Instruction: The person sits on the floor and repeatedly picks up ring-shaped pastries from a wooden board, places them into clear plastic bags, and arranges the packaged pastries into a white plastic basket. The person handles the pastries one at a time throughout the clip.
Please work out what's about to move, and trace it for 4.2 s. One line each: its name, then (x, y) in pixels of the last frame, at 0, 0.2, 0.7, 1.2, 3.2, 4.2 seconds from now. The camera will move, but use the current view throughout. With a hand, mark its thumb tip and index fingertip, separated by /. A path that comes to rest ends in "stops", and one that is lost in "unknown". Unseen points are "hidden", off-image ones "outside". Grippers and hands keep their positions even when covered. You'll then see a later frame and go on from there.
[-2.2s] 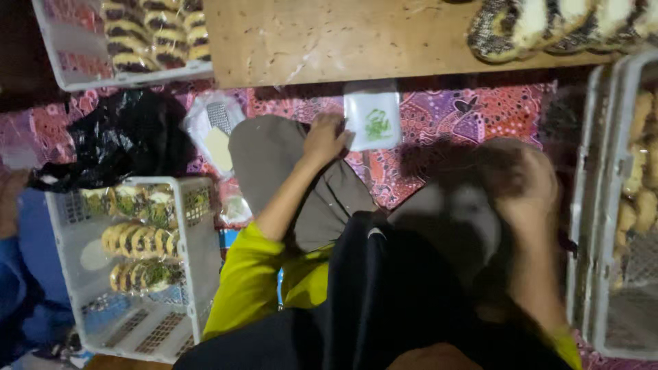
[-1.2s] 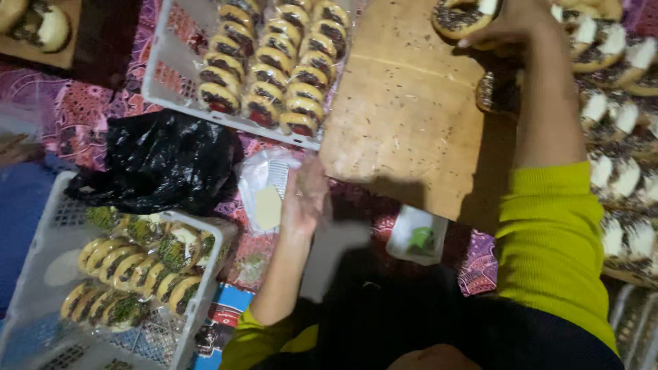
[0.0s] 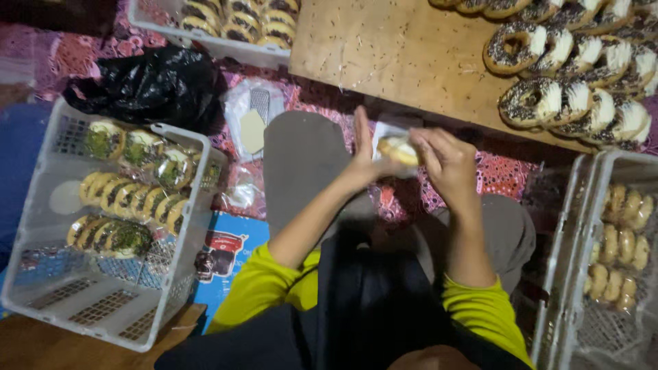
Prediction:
chocolate sprinkle and cream donut: (398, 151) (395, 188) (390, 238) (323, 133) hidden hidden
chocolate sprinkle and cream donut: hidden hidden hidden hidden outside (407, 179)
clear plastic bag with green print: (396, 156) (396, 183) (389, 237) (330, 139) hidden hidden
clear plastic bag with green print: hidden hidden hidden hidden (328, 92) (407, 175)
left hand: (390, 140)/(399, 133) (392, 158)/(403, 154) (402, 207)/(418, 201) (308, 146)/(311, 143) (315, 83)/(307, 63) (398, 160)/(406, 152)
right hand: (420, 145)/(421, 131) (428, 159)/(421, 145) (425, 226)/(419, 190) (358, 139)/(352, 142) (425, 8)/outside (431, 156)/(428, 155)

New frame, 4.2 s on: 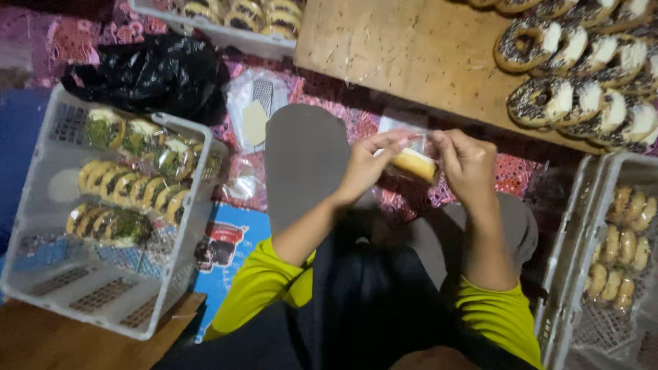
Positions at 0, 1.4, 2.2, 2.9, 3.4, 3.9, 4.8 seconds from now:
chocolate sprinkle and cream donut: (411, 164) (335, 165) (467, 159) stops
chocolate sprinkle and cream donut: (525, 45) (525, 45) (525, 45) outside (418, 90) (450, 118) (422, 173)
clear plastic bag with green print: (411, 160) (335, 167) (467, 159) stops
clear plastic bag with green print: hidden (408, 148) (397, 153) (341, 78) (380, 83) (431, 107) (422, 168)
left hand: (404, 144)/(412, 136) (324, 183)/(320, 175) (381, 162)/(385, 123) (317, 68)/(338, 66) (386, 78)/(386, 73) (408, 94)/(425, 95) (414, 133)/(427, 131)
right hand: (439, 140)/(435, 139) (366, 172)/(362, 168) (386, 137)/(388, 132) (452, 12)/outside (410, 123)/(494, 60) (428, 138)/(537, 103) (461, 134)/(459, 120)

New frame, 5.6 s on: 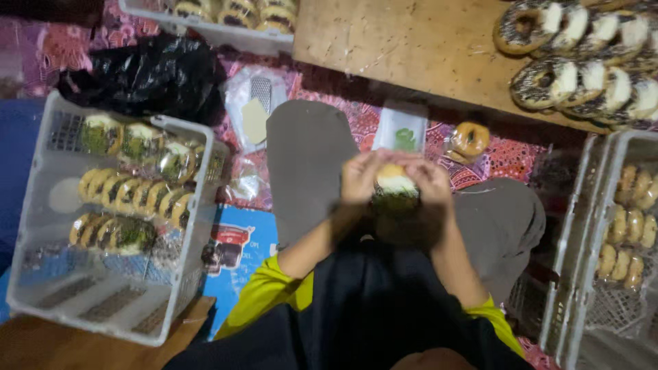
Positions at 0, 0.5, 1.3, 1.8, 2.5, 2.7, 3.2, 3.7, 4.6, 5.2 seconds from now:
chocolate sprinkle and cream donut: (460, 152) (460, 152) (530, 178) (609, 309) hidden hidden hidden hidden hidden hidden
chocolate sprinkle and cream donut: (470, 139) (470, 139) (494, 190) (593, 314) hidden hidden hidden hidden hidden hidden
chocolate sprinkle and cream donut: (395, 189) (341, 152) (454, 204) (582, 319) hidden hidden hidden hidden hidden hidden
chocolate sprinkle and cream donut: (543, 84) (543, 84) (543, 84) (543, 84) (543, 84) (543, 84) (543, 84) (529, 77) (436, 104) (417, 147)
clear plastic bag with green print: (460, 152) (460, 152) (530, 178) (609, 309) hidden hidden hidden hidden hidden hidden
clear plastic bag with green print: (470, 139) (470, 139) (494, 190) (593, 314) hidden hidden hidden hidden hidden hidden
clear plastic bag with green print: (395, 187) (341, 150) (490, 198) (605, 317) hidden hidden hidden hidden hidden hidden
clear plastic bag with green print: hidden hidden hidden hidden (397, 129) (397, 129) (394, 138) (386, 101) (435, 98) (420, 148)
left hand: (381, 141)/(400, 137) (322, 159)/(317, 151) (468, 208)/(471, 177) (394, 192)/(403, 173) (364, 147)/(365, 133) (378, 142)/(374, 108) (375, 125)/(370, 88) (369, 80)/(396, 81) (429, 111)/(440, 107) (417, 149)/(402, 111)
right hand: (404, 166)/(397, 161) (363, 152)/(366, 157) (504, 210)/(504, 184) (572, 314)/(616, 310) (590, 287)/(599, 297) (473, 171)/(477, 178) (382, 133)/(385, 129) (513, 109)/(584, 27) (419, 124)/(528, 101) (440, 133)/(438, 126)

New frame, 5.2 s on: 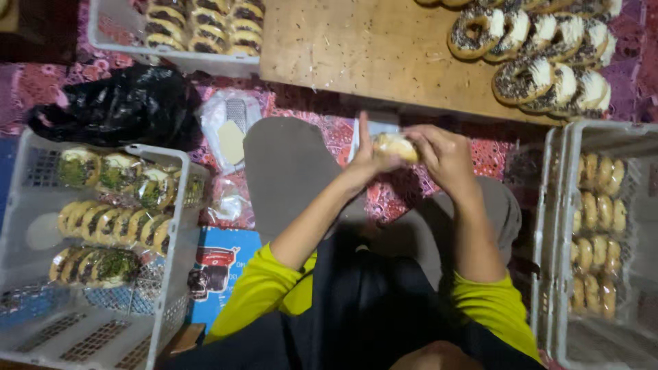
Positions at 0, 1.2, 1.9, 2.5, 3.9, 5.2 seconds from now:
chocolate sprinkle and cream donut: (395, 150) (304, 131) (432, 140) (425, 143) stops
chocolate sprinkle and cream donut: (476, 34) (476, 34) (476, 34) (476, 34) (392, 128) (357, 236)
clear plastic bag with green print: (395, 150) (302, 131) (432, 139) (424, 142) stops
clear plastic bag with green print: hidden hidden (374, 141) (376, 136) (367, 110) (354, 236)
left hand: (394, 151)/(375, 118) (277, 143)/(274, 140) (370, 145)/(361, 123) (367, 128)/(327, 105) (373, 112)/(361, 101) (369, 214)/(374, 208)
right hand: (412, 133)/(409, 127) (324, 128)/(319, 129) (426, 129)/(438, 119) (371, 132)/(364, 127) (392, 156)/(473, 97) (394, 195)/(387, 176)

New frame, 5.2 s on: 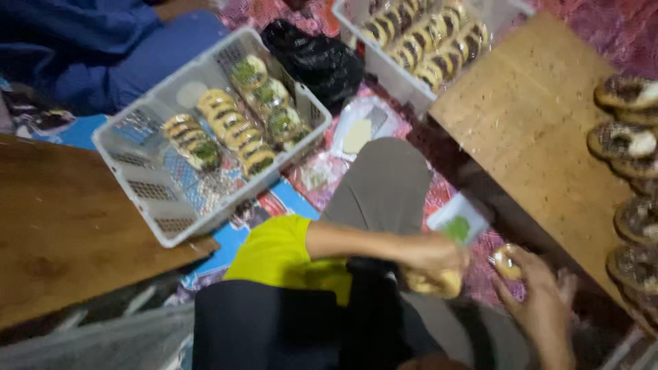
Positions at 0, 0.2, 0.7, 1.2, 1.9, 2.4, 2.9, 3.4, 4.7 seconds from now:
chocolate sprinkle and cream donut: (432, 280) (455, 282) (474, 239) (411, 181) (519, 259) (531, 266) stops
chocolate sprinkle and cream donut: outside outside outside outside outside outside outside (584, 282) (464, 299)
clear plastic bag with green print: (432, 277) (457, 278) (476, 238) (411, 183) (519, 259) (531, 266) stops
clear plastic bag with green print: hidden hidden hidden hidden (464, 221) (472, 227) (475, 202) (534, 218) (490, 301)
left hand: (460, 271)/(465, 270) (486, 261)/(484, 260) (467, 190)/(504, 202) (394, 186)/(391, 184) (450, 226)/(459, 207) (456, 227)/(473, 195) (474, 183)/(481, 195) (530, 193)/(541, 208) (503, 288)/(511, 292)
right hand: (503, 274)/(513, 253) (492, 268)/(503, 253) (470, 244)/(481, 225) (427, 197)/(427, 196) (525, 256)/(549, 265) (470, 210)/(478, 202) (581, 269)/(587, 250) (577, 291)/outside (612, 305)/(613, 316)

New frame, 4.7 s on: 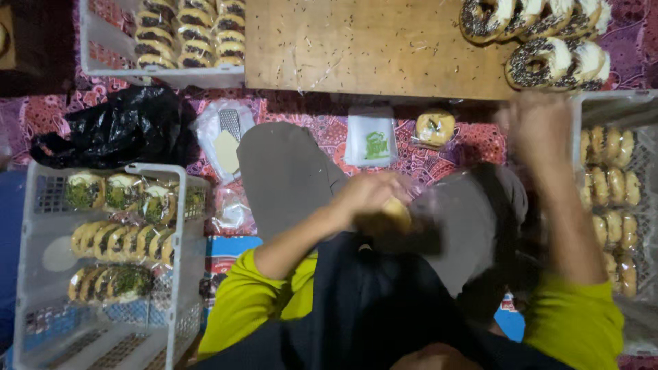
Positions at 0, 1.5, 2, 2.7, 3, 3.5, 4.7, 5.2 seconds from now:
chocolate sprinkle and cream donut: hidden hidden hidden (431, 126) (435, 152) (387, 171) (416, 117) (416, 117)
chocolate sprinkle and cream donut: (434, 127) (434, 127) (434, 127) (432, 137) (436, 165) outside hidden hidden
chocolate sprinkle and cream donut: (389, 214) (365, 197) (296, 185) (424, 157) (424, 185) outside hidden hidden
clear plastic bag with green print: hidden hidden hidden (431, 126) (435, 152) (387, 171) (416, 117) (416, 117)
clear plastic bag with green print: (434, 127) (434, 127) (434, 127) (432, 137) (436, 165) outside hidden hidden
clear plastic bag with green print: (389, 211) (348, 186) (296, 176) (442, 140) (449, 173) outside hidden hidden
left hand: (395, 188)/(406, 183) (329, 150)/(348, 145) (284, 189)/(281, 186) (407, 134)/(408, 126) (416, 150)/(414, 145) (366, 157)/(375, 161) (353, 156)/(348, 114) (352, 134)/(345, 93)
right hand: (482, 124)/(489, 131) (359, 165)/(356, 161) (324, 172)/(323, 175) (443, 145)/(432, 137) (452, 167)/(445, 153) (653, 278)/outside (427, 139)/(429, 137) (350, 125)/(355, 120)

